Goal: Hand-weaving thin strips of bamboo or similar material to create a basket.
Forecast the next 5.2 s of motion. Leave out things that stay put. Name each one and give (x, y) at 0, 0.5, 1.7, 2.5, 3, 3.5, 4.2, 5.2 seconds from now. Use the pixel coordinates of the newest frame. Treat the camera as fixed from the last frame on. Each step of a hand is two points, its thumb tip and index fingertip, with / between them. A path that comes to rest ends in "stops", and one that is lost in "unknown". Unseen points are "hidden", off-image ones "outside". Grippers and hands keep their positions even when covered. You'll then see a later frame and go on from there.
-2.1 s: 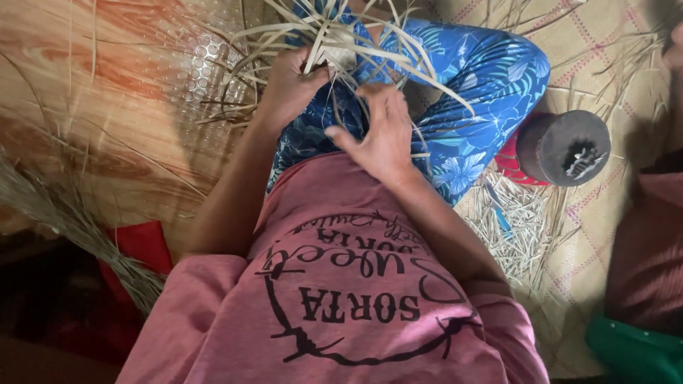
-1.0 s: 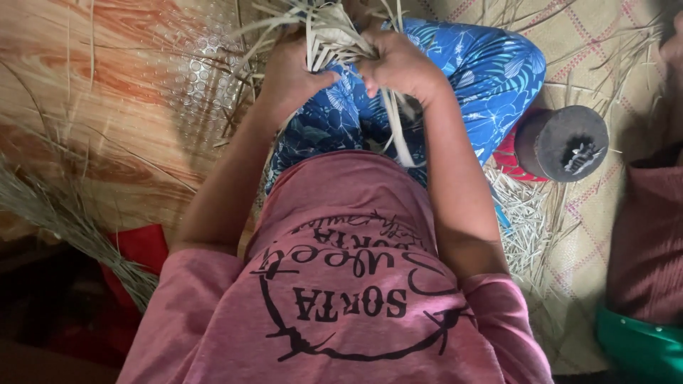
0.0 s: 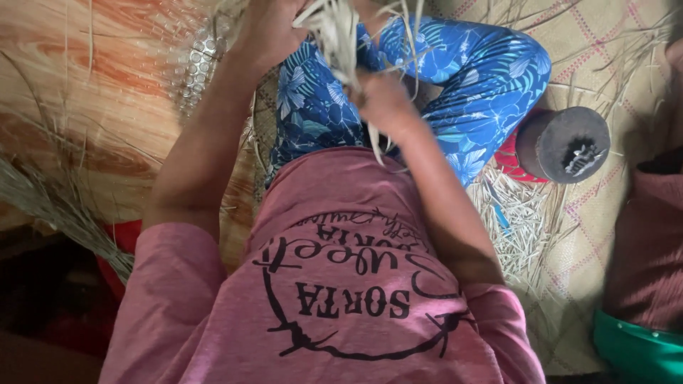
partly woven basket with long loose strips: (333, 19) (317, 44) (354, 96) (350, 100) (344, 84) (350, 85) (348, 93) (353, 94)
left hand: (305, 30)/(310, 5) (308, 56)/(299, 40) (341, 105)/(342, 109) (341, 99)/(343, 95) (329, 90)/(322, 93) (332, 88)/(324, 91) (345, 92)/(339, 94) (356, 98)/(348, 98)
right hand: (355, 96)/(348, 85) (338, 113)/(342, 86) (379, 97)/(375, 87) (368, 97)/(364, 90) (334, 165)/(313, 145) (321, 129)/(313, 108) (306, 121)/(301, 120) (308, 119)/(303, 121)

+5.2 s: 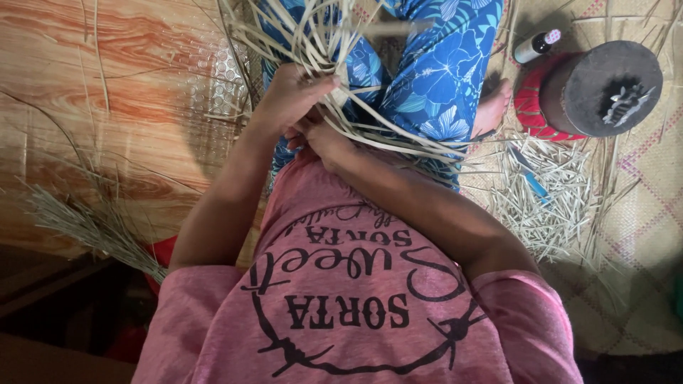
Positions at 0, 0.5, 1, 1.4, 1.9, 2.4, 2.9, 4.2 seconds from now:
partly woven basket with long loose strips: (333, 81) (332, 78) (333, 79) (311, 79) (302, 82) (317, 79) (308, 78) (323, 93)
left hand: (333, 85)/(327, 87) (324, 90)/(323, 87) (315, 99)/(315, 100) (288, 96)/(294, 91) (276, 101)/(283, 88) (292, 88)/(297, 88) (291, 89)/(298, 82) (308, 91)/(313, 86)
right hand: (293, 118)/(290, 121) (296, 118)/(291, 114) (299, 111)/(299, 108) (289, 150)/(281, 142) (308, 165)/(305, 142) (387, 139)/(392, 90) (330, 90)/(319, 58) (313, 83)/(307, 72)

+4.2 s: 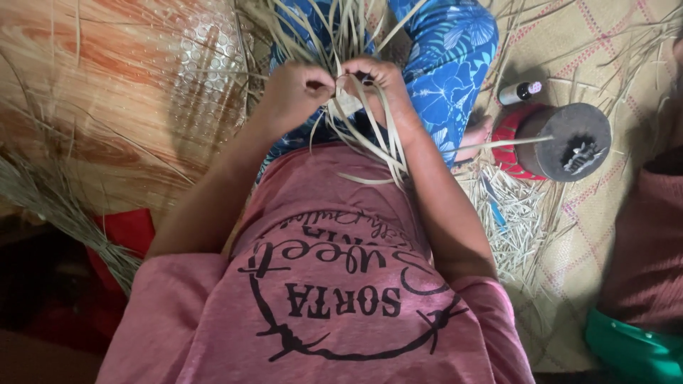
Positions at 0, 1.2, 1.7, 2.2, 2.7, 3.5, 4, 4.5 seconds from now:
partly woven basket with long loose strips: (344, 96) (360, 101) (349, 102) (352, 103) (351, 102) (356, 105) (365, 110) (358, 109)
left hand: (329, 91)/(334, 88) (350, 103)/(354, 92) (340, 100)/(345, 99) (348, 103)/(346, 98) (350, 96)/(354, 94) (349, 101)/(357, 101) (354, 115)/(352, 106) (333, 125)/(332, 120)
right hand: (338, 85)/(335, 73) (360, 82)/(360, 82) (352, 115)/(348, 113) (351, 89)/(350, 86) (362, 92)/(354, 88) (368, 115)/(366, 116) (376, 119)/(379, 130) (380, 142)/(381, 129)

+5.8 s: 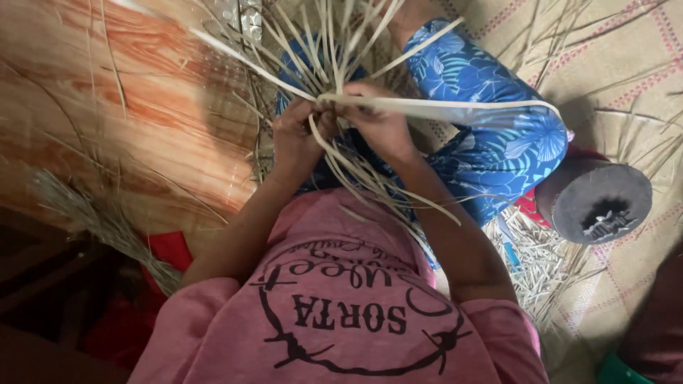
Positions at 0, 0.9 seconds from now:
partly woven basket with long loose strips: (332, 110) (350, 128)
left hand: (329, 106)/(327, 110) (279, 41)/(283, 45)
right hand: (334, 106)/(332, 104) (396, 143)/(380, 139)

